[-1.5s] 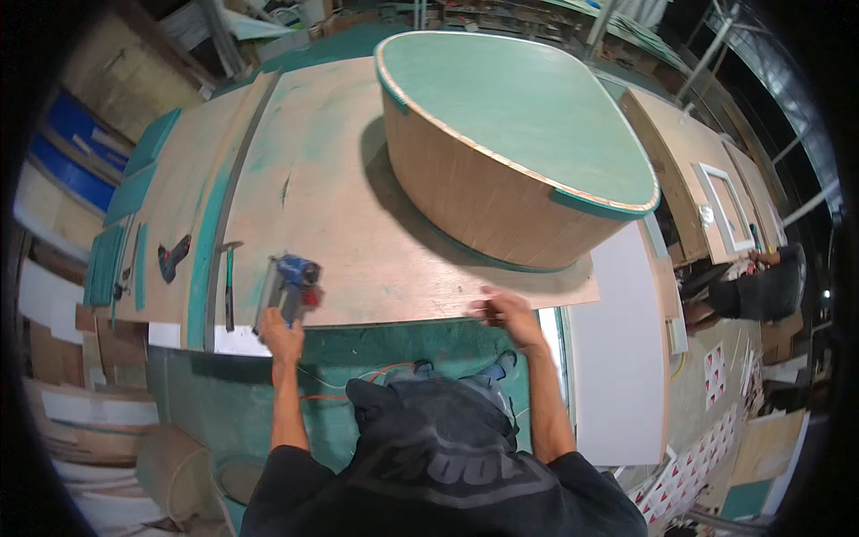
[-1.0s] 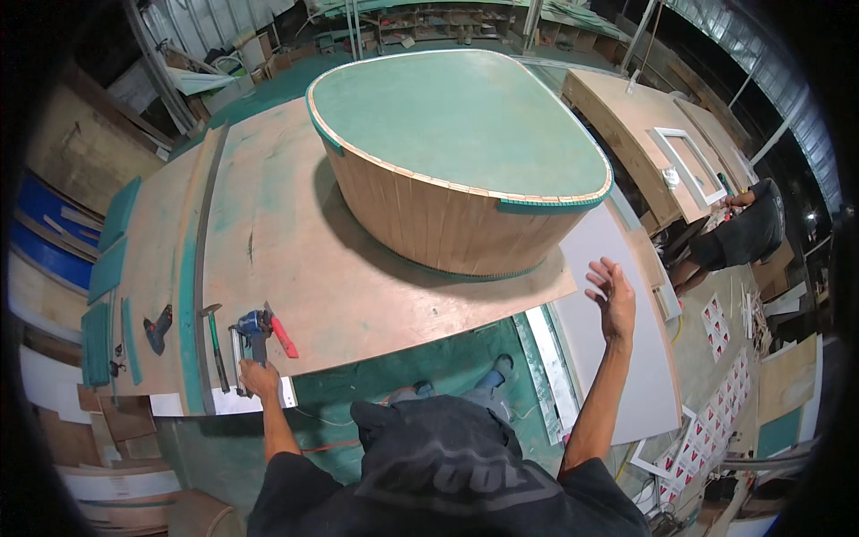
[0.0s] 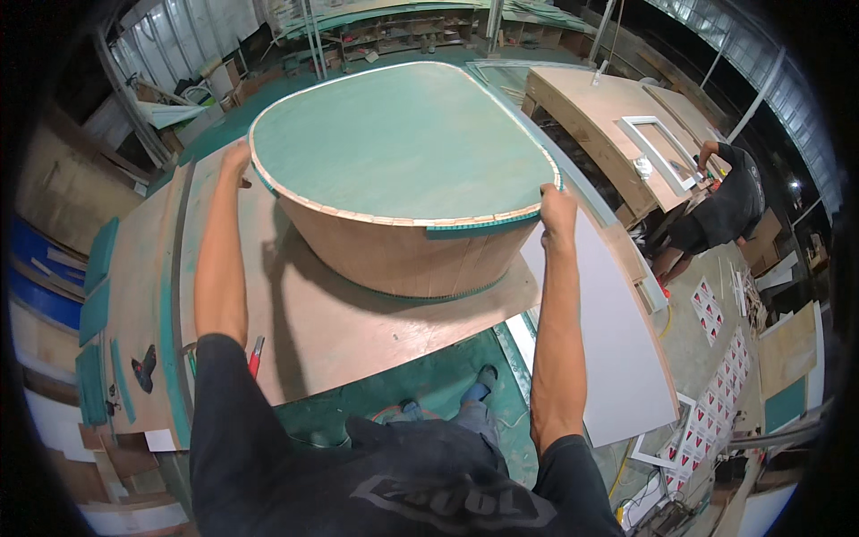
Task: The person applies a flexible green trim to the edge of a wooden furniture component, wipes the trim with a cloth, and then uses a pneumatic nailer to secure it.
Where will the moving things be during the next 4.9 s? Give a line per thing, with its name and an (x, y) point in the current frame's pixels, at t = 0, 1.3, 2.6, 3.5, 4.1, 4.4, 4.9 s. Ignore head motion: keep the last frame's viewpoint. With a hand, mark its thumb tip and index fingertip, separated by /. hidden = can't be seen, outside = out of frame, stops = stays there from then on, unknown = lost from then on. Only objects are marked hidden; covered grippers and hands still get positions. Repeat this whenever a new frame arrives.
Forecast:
rounded wooden furniture component with green top: (403, 181) (410, 202) (407, 241) (414, 223) (427, 219) (417, 211) (417, 211)
left hand: (246, 140)/(249, 150) (243, 235)/(236, 243) (266, 306)/(275, 318) (274, 284)/(303, 304) (426, 281)/(371, 312) (435, 271)/(366, 303) (431, 271)/(367, 270)
right hand: (544, 183)/(543, 188) (554, 138)/(549, 133) (510, 283)/(519, 253) (564, 358)/(562, 359) (556, 390)/(554, 392) (567, 357)/(564, 360) (552, 367)/(550, 372)

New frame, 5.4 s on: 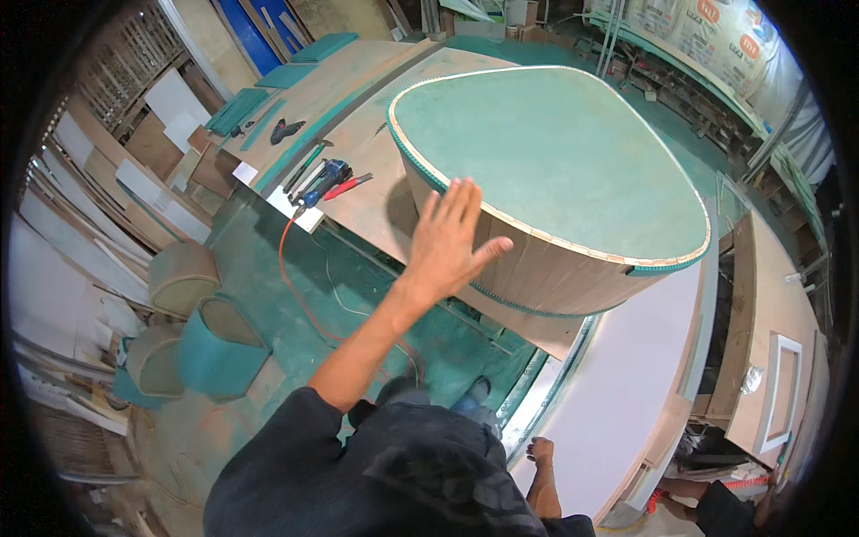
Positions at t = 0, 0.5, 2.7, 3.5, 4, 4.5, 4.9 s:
left hand: (508, 243)/(473, 186) (336, 361)/(335, 358) (244, 278)/(244, 281) (246, 244)/(241, 246) (238, 250)/(238, 251) (231, 283)/(232, 289) (223, 303)/(223, 310)
right hand: (534, 438)/(528, 437) (484, 415)/(482, 415) (298, 329)/(304, 328) (265, 327)/(261, 336) (295, 316)/(295, 321) (312, 273)/(314, 276) (293, 239)/(292, 245)

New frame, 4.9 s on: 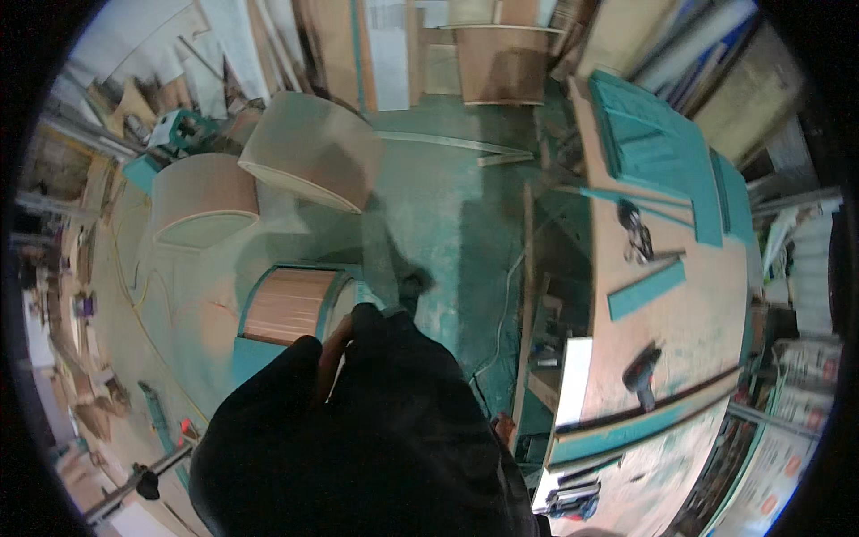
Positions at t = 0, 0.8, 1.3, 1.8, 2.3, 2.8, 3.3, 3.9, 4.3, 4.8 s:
flexible green trim strip: hidden hidden hidden hidden hidden hidden (587, 199) (606, 162) (623, 133) (573, 76)
left hand: (351, 325)/(344, 329) (380, 210)/(375, 211) (414, 112)/(410, 112) (494, 17)/(490, 18) (558, 67)/(553, 70) (545, 67)/(539, 62) (538, 63)/(538, 61) (540, 71)/(536, 71) (515, 57)/(509, 56) (541, 47)/(539, 46)
right hand: (505, 409)/(497, 412) (500, 262)/(495, 266) (526, 42)/(522, 48) (579, 67)/(584, 77) (592, 114)/(592, 121) (580, 161)/(576, 168) (573, 181)/(572, 189) (589, 144)/(588, 147) (605, 118)/(600, 119) (583, 77)/(576, 79)

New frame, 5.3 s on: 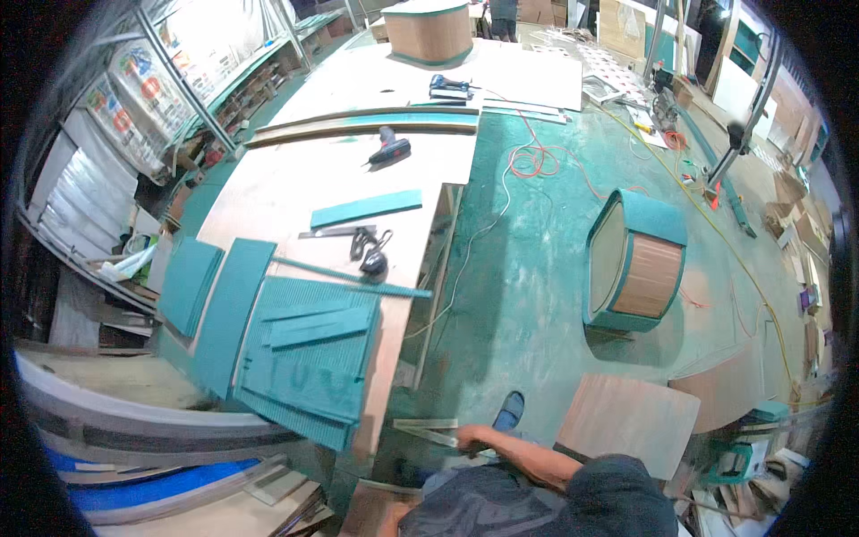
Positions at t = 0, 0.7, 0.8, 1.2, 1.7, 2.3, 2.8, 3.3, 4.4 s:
flexible green trim strip: (423, 433) (622, 266) (601, 228) (580, 212) (581, 108) (550, 39) (505, 19) (466, 14) (464, 17)
left hand: (410, 495)/(406, 497) (532, 277)/(532, 290) (548, 263)/(546, 288) (550, 233)/(550, 242) (534, 109)/(528, 117) (502, 33)/(501, 38) (474, 26)/(472, 30) (471, 20)/(468, 25) (451, 24)/(450, 30)
right hand: (465, 453)/(467, 452) (623, 246)/(625, 248) (622, 231)/(628, 234) (618, 168)/(620, 172) (636, 103)/(635, 104) (597, 46)/(595, 45) (530, 11)/(528, 14) (465, 6)/(462, 9) (463, 5)/(461, 7)

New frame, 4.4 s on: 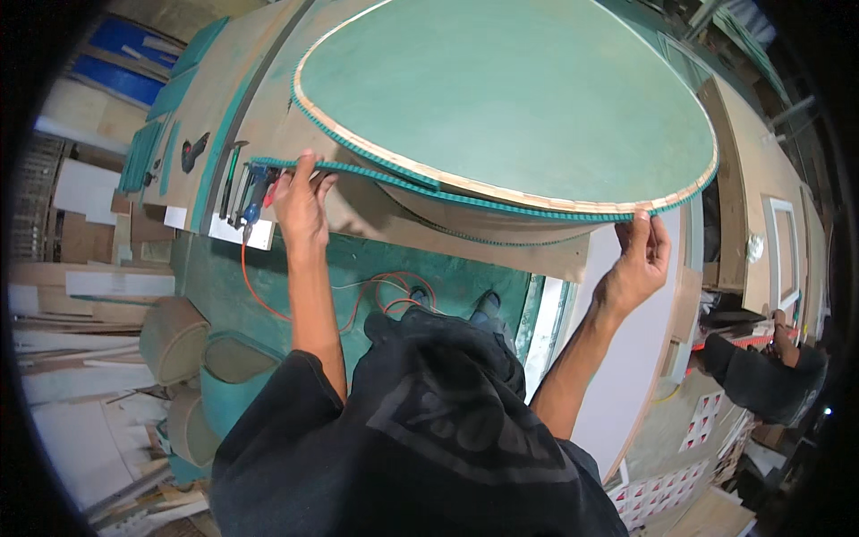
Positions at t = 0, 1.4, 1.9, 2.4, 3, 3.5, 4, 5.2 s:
left hand: (307, 153)/(308, 156) (326, 145)/(300, 130) (435, 204)/(344, 123) (448, 205)/(406, 139) (447, 204)/(406, 141) (455, 206)/(406, 136) (442, 199)/(394, 137) (439, 195)/(417, 183)

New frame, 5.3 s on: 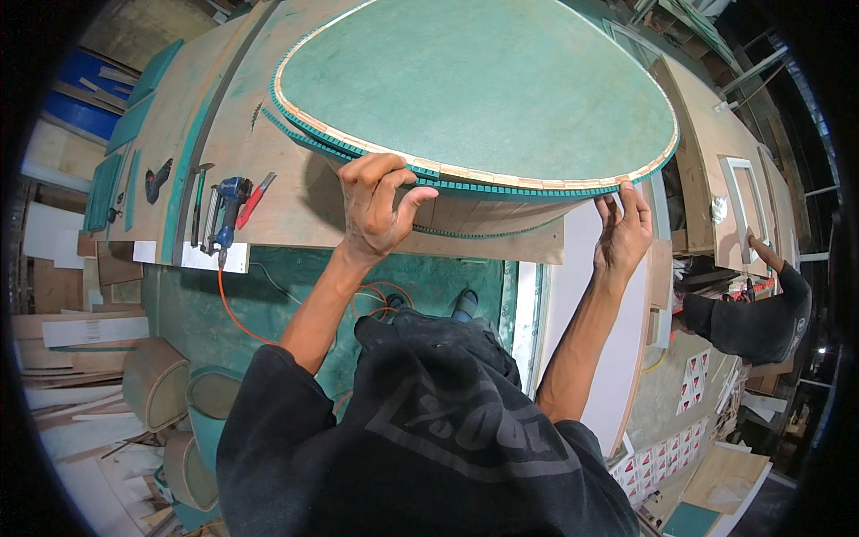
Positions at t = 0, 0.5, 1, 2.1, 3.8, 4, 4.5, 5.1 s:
flexible green trim strip: (436, 185) (433, 184) (438, 185) (476, 184) (351, 207) (268, 235) (237, 200) (294, 198)
left hand: (431, 191)/(411, 180) (431, 190)/(410, 172) (436, 191)/(427, 163) (442, 195)/(448, 173) (342, 243)/(335, 237) (285, 266)/(279, 261) (242, 232)/(235, 229) (283, 211)/(279, 210)
right hand: (629, 185)/(628, 187) (632, 185)/(631, 189) (634, 184)/(632, 189) (713, 199)/(717, 188) (516, 58)/(526, 35) (306, 65)/(325, 32) (243, 80)/(258, 62) (331, 102)/(342, 99)

